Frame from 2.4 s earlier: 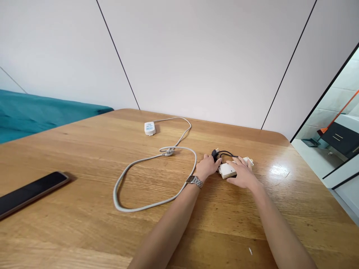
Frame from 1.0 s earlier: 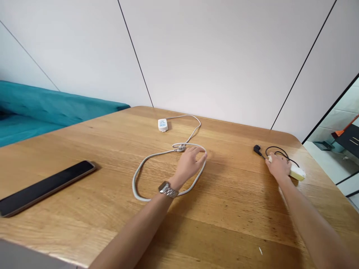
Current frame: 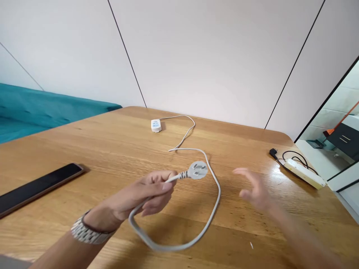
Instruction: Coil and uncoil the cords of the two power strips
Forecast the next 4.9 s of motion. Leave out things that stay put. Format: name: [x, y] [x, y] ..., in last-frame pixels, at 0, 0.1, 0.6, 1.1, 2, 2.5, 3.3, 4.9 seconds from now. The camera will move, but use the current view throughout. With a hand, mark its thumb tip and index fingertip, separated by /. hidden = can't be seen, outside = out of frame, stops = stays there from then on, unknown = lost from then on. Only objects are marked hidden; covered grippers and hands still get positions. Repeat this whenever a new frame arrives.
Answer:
white power strip with grey cord: [156, 126] [157, 125] [158, 125] [154, 126] [195, 158] [176, 133] [206, 138] [204, 140]
left hand: [176, 185]/[165, 194] [191, 163]/[180, 181] [129, 69]/[133, 92] [182, 139]/[181, 154] [147, 104]/[165, 127] [121, 101]/[127, 141] [208, 124]/[195, 139] [176, 110]/[174, 134]
right hand: [238, 194]/[233, 174] [205, 242]/[202, 198] [236, 178]/[246, 186] [246, 150]/[246, 162] [215, 179]/[225, 181] [249, 158]/[254, 165] [271, 157]/[263, 170] [229, 200]/[233, 206]

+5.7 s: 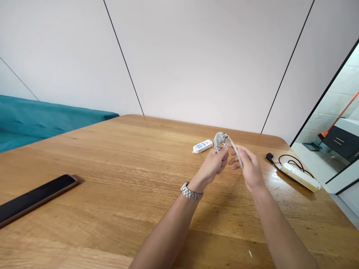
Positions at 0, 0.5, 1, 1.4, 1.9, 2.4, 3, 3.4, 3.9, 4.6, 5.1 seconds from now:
white power strip with grey cord: [203, 146] [198, 139] [212, 150] [233, 156] [249, 156] [282, 188] [224, 157] [284, 224] [268, 218] [228, 223] [220, 239]
left hand: [232, 141]/[221, 157] [218, 133]/[210, 152] unknown
right hand: [238, 149]/[230, 149] [211, 175]/[221, 160] [226, 175]/[234, 181] [241, 146]/[239, 152] [236, 152]/[236, 158] [244, 150]/[243, 157] [249, 146]/[249, 153] [242, 153]/[232, 152] [219, 163]/[231, 144] [222, 173]/[217, 159] [223, 166]/[219, 166]

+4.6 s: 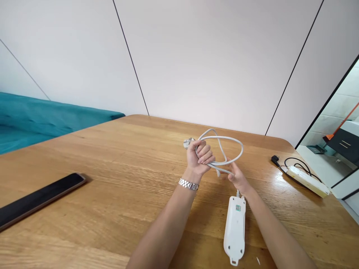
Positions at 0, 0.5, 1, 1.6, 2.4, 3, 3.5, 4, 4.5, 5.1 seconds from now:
white power strip with grey cord: [235, 227] [227, 241] [226, 250] [233, 247] [220, 220] [221, 195] [226, 193] [229, 195] [244, 190] [281, 199]
left hand: [201, 140]/[196, 153] [204, 149]/[199, 158] [196, 161]/[190, 166] [196, 167]/[190, 162] [213, 174]/[210, 173] [212, 176]/[211, 175] [210, 177]/[208, 178] [214, 180]/[211, 182] [225, 179]/[222, 182] [216, 186]/[215, 193]
right hand: [229, 175]/[222, 161] [229, 168]/[224, 167] [219, 179]/[220, 177] [227, 261]/[228, 262] [238, 210]/[215, 213] [226, 192]/[216, 190] [230, 194]/[229, 176] [237, 192]/[234, 181] [258, 176]/[257, 170] [256, 200]/[255, 189]

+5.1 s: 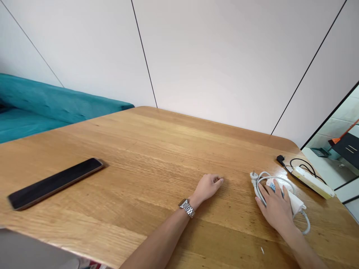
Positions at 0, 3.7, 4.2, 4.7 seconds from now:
white power strip with grey cord: [286, 197] [306, 202] stops
left hand: [222, 180]/[221, 186] [231, 187]/[228, 191] [233, 191]/[232, 184] [233, 195]/[232, 177]

